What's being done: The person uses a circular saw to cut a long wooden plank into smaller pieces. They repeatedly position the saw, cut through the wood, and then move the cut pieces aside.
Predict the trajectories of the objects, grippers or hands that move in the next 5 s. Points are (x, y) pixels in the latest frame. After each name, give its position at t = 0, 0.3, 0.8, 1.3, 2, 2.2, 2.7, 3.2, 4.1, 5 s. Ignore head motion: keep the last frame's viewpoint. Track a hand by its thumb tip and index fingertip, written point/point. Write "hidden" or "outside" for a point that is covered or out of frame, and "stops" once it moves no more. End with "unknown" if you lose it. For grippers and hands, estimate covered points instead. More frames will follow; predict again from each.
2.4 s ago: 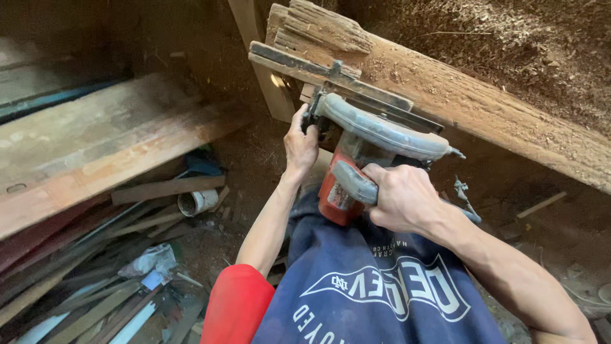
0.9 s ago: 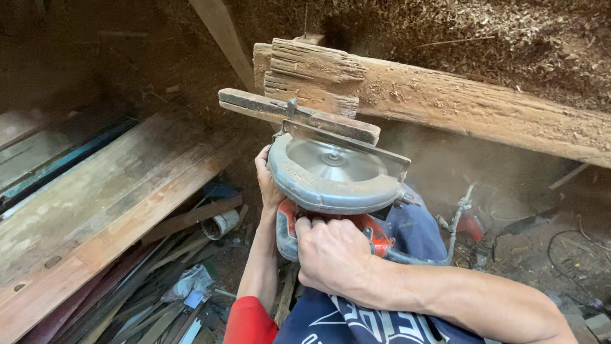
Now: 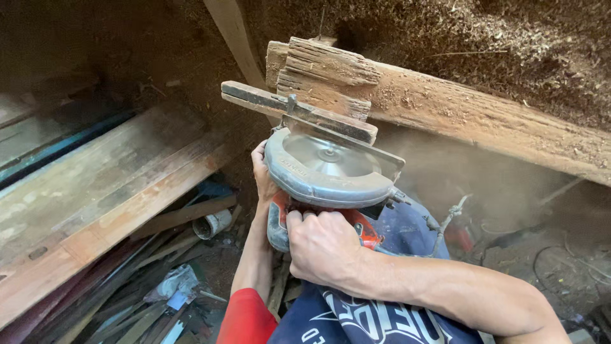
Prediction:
red and grey circular saw with wooden guide: (323, 177) (320, 172) (325, 165) (322, 158) outside outside (570, 235) (429, 193) (386, 171) (373, 172)
wooden board with slotted end: hidden hidden hidden hidden (365, 99) (369, 99) (368, 101) (326, 110) stops
left hand: (284, 154)/(270, 141) (279, 148)/(268, 139) (281, 141)/(271, 135) (269, 146)/(253, 134) (394, 107)/(345, 100) (397, 114)/(353, 102) (395, 130)/(351, 107) (334, 160)/(312, 136) (326, 153)/(299, 129) (310, 154)/(293, 135)
right hand: (305, 249)/(304, 229) (303, 240)/(302, 224) (296, 235)/(307, 217) (324, 226)/(318, 209) (598, 237)/(608, 218) outside (540, 266)/(559, 240) (423, 248)/(412, 218) (396, 233)/(386, 213) (385, 242)/(377, 219)

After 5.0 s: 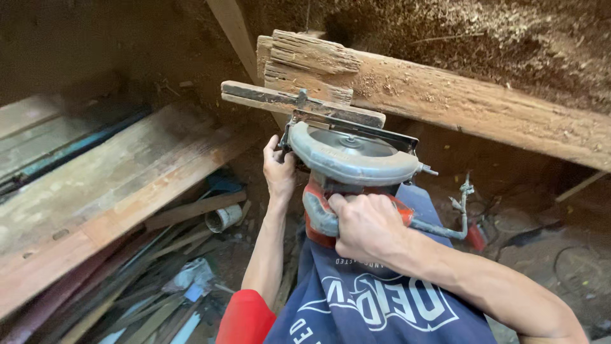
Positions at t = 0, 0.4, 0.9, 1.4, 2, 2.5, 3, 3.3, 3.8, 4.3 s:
red and grey circular saw with wooden guide: (346, 167) (339, 172) (332, 172) (325, 172) (317, 169) (309, 166) (297, 161) (287, 157) (350, 183) (598, 110)
left hand: (290, 153)/(275, 136) (288, 154)/(270, 140) (284, 154)/(270, 142) (286, 153)/(272, 140) (280, 144)/(272, 138) (278, 145)/(268, 138) (266, 141)/(254, 135) (248, 139)/(239, 135) (282, 167)/(263, 149) (310, 175)/(298, 162)
right hand: (349, 231)/(342, 210) (328, 239)/(324, 214) (319, 236)/(317, 215) (305, 236)/(307, 217) (295, 232)/(297, 215) (290, 229)/(292, 213) (282, 223)/(282, 205) (278, 215)/(275, 198) (390, 243)/(367, 210) (570, 142)/(588, 108)

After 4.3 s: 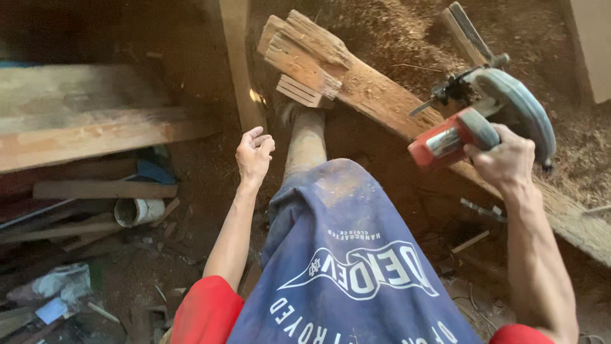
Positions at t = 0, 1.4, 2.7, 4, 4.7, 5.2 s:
red and grey circular saw with wooden guide: (487, 119) (467, 112) stops
wooden board with slotted end: (299, 91) (352, 114) outside stops
pale wooden board with curved edge: (241, 62) (241, 62) (241, 62) (234, 84) (200, 162) (282, 160)
left hand: (270, 139)/(260, 128) (339, 113)/(358, 103) (332, 166)/(322, 150) (252, 251)/(246, 252) (171, 201)/(179, 185) (255, 140)/(268, 139)
right hand: (469, 148)/(481, 126) (375, 143)/(397, 114) (384, 144)/(377, 144) (256, 122)/(269, 112) (244, 174)/(232, 179) (323, 153)/(304, 159)

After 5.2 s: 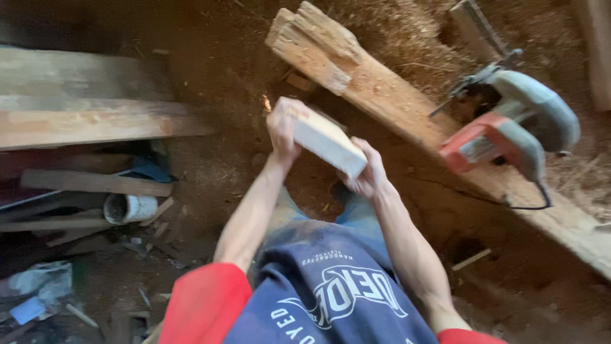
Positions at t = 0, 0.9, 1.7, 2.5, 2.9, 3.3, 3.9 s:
red and grey circular saw with wooden guide: (506, 124) (506, 124) (477, 117) (300, 78) (298, 83) (307, 92) (311, 83)
pale wooden board with curved edge: (323, 139) (314, 99) (295, 75) hidden hidden hidden hidden
left hand: (291, 114)/(304, 116) (273, 54)/(273, 58) (264, 65)/(269, 63) (244, 106)/(228, 85) (295, 100)/(257, 70) (315, 98)/(279, 70) (324, 90)/(286, 67)
right hand: (357, 140)/(335, 146) (419, 185)/(415, 187) (461, 147)/(474, 132) (284, 112)/(283, 85) (307, 130)/(309, 97) (390, 101)/(372, 123) (391, 90)/(384, 85)

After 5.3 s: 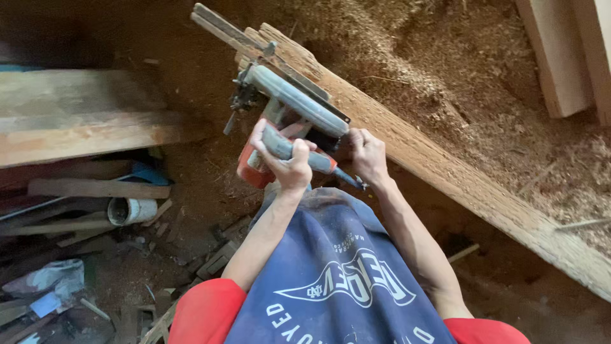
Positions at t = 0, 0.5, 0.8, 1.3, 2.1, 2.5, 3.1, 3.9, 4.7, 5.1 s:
red and grey circular saw with wooden guide: (288, 119) (287, 120) (286, 119) (287, 106) (393, 181) (319, 159) (309, 166) (298, 171) (282, 161) (273, 158)
left hand: (299, 143)/(265, 118) (301, 141)/(268, 118) (302, 141)/(268, 118) (289, 139)/(255, 110) (237, 146)/(239, 144) (259, 144)/(247, 123) (256, 142)/(246, 118) (252, 145)/(240, 130) (242, 131)/(220, 118) (234, 132)/(212, 117)
right hand: (353, 130)/(348, 142) (345, 141)/(353, 126) (350, 134)/(351, 130) (286, 163)/(279, 131) (371, 226)/(385, 200) (313, 219)/(298, 184) (307, 216)/(290, 184) (284, 216)/(279, 191) (259, 200)/(257, 177) (246, 191)/(247, 173)

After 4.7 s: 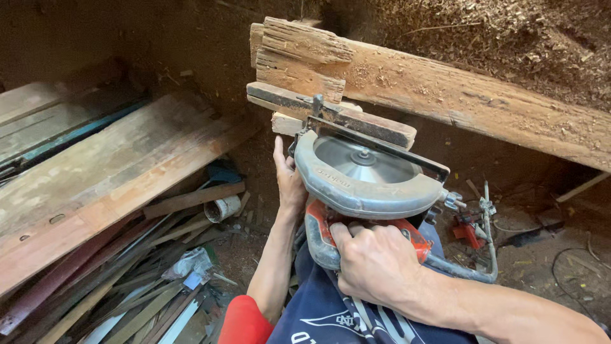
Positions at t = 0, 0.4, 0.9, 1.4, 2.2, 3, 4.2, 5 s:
red and grey circular saw with wooden guide: (361, 186) (350, 184) (331, 182) (313, 174) (296, 171) (286, 168) (251, 163) (508, 203)
left hand: (307, 155)/(279, 138) (298, 155)/(271, 139) (289, 156)/(262, 136) (275, 152)/(249, 132) (263, 148)/(241, 129) (245, 142)/(233, 129) (220, 143)/(195, 126) (290, 181)/(282, 169)
right hand: (352, 263)/(341, 230) (336, 259)/(330, 231) (314, 253)/(312, 230) (289, 247)/(290, 226) (267, 240)/(269, 219) (257, 237)/(259, 217) (239, 232)/(234, 211) (468, 269)/(488, 233)

